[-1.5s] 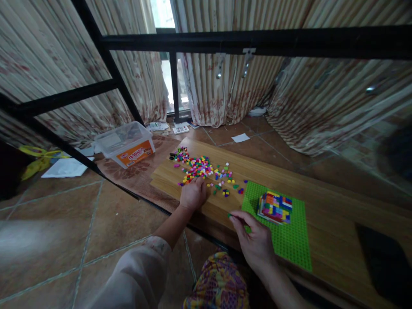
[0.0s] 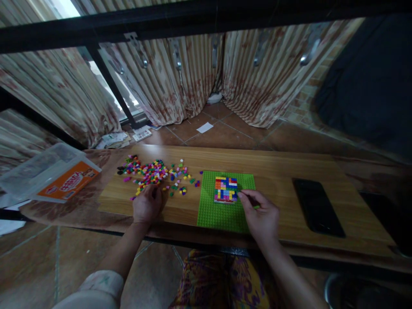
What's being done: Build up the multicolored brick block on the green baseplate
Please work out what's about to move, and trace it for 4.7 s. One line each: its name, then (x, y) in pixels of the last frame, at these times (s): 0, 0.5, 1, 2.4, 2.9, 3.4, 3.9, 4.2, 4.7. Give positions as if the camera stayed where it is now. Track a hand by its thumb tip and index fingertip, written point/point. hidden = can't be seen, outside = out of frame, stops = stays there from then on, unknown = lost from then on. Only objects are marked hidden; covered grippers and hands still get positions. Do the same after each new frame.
small purple brick: hidden hidden hidden hidden (189, 204) (238, 202) (231, 193) stops
right hand: (241, 195)/(241, 194) (240, 198)/(237, 197) (239, 197)/(237, 197) (182, 196)/(186, 194) (190, 207)/(187, 209) (239, 209)/(237, 202) (235, 197)/(232, 194) (234, 197)/(232, 194) (237, 191)/(240, 181)

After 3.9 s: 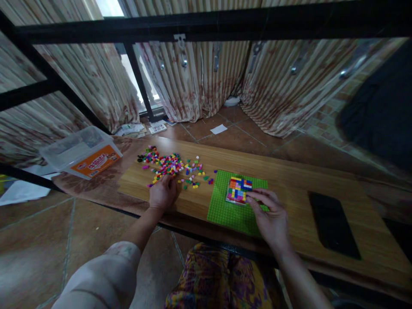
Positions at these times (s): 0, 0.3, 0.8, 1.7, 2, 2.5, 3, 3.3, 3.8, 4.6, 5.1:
right hand: (249, 198)/(246, 195) (249, 198)/(246, 195) (251, 193)/(255, 184) (249, 195)/(254, 186) (206, 200)/(201, 193) (200, 186)/(193, 187) (212, 217)/(206, 215) (251, 211)/(249, 206) (251, 203)/(247, 201) (248, 205)/(244, 199) (260, 208)/(256, 197)

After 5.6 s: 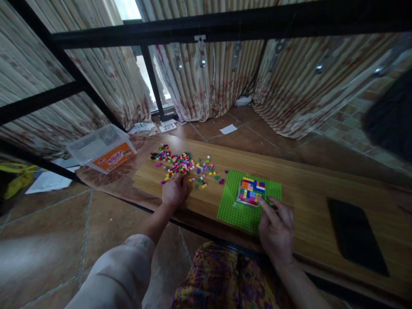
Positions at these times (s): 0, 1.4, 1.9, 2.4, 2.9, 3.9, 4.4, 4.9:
small yellow brick: hidden (204, 187) (214, 210) (266, 204) (261, 201) (258, 199) hidden hidden
right hand: (266, 212)/(257, 199) (206, 188)/(204, 188) (217, 212)/(212, 212) (268, 206)/(267, 205) (262, 202)/(264, 200) (264, 195)/(267, 188) (264, 194)/(264, 188) (237, 167)/(240, 161)

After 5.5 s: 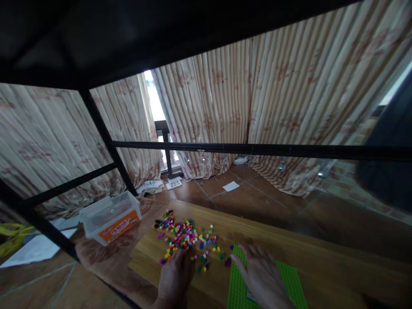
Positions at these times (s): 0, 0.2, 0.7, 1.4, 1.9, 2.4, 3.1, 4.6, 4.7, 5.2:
left hand: (185, 257)/(187, 261) (185, 256)/(187, 261) (183, 258)/(187, 262) (186, 255)/(187, 259) (250, 263)/(251, 259) (294, 282)/(276, 274) (298, 289)/(279, 283) (238, 259)/(241, 249) (236, 261)/(238, 250) (233, 251)/(235, 249)
right hand: (233, 256)/(238, 248) (235, 255)/(237, 249) (235, 255)/(238, 246) (235, 252)/(234, 246) (338, 296)/(321, 291) outside outside outside stops

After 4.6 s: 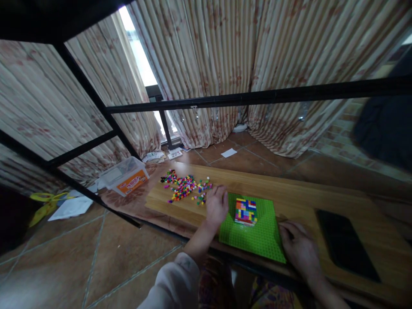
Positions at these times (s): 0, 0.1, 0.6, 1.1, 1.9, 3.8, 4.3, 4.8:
left hand: (226, 193)/(229, 188) (224, 196)/(227, 190) (224, 192)/(226, 192) (202, 187)/(203, 188) (203, 187)/(206, 189) (181, 187)/(181, 185) (182, 186)/(183, 185) (182, 187)/(185, 187)

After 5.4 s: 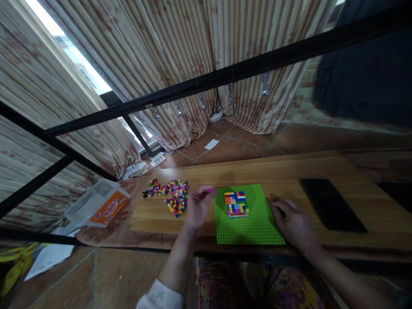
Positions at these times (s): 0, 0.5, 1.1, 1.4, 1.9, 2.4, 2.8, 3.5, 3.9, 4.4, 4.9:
pink brick: (212, 191) (228, 192) (229, 192) (227, 192) (229, 192) stops
left hand: (215, 192)/(214, 189) (226, 194)/(229, 193) (228, 192)/(229, 191) (227, 192)/(227, 191) (229, 193)/(229, 192) (229, 194)/(231, 193) stops

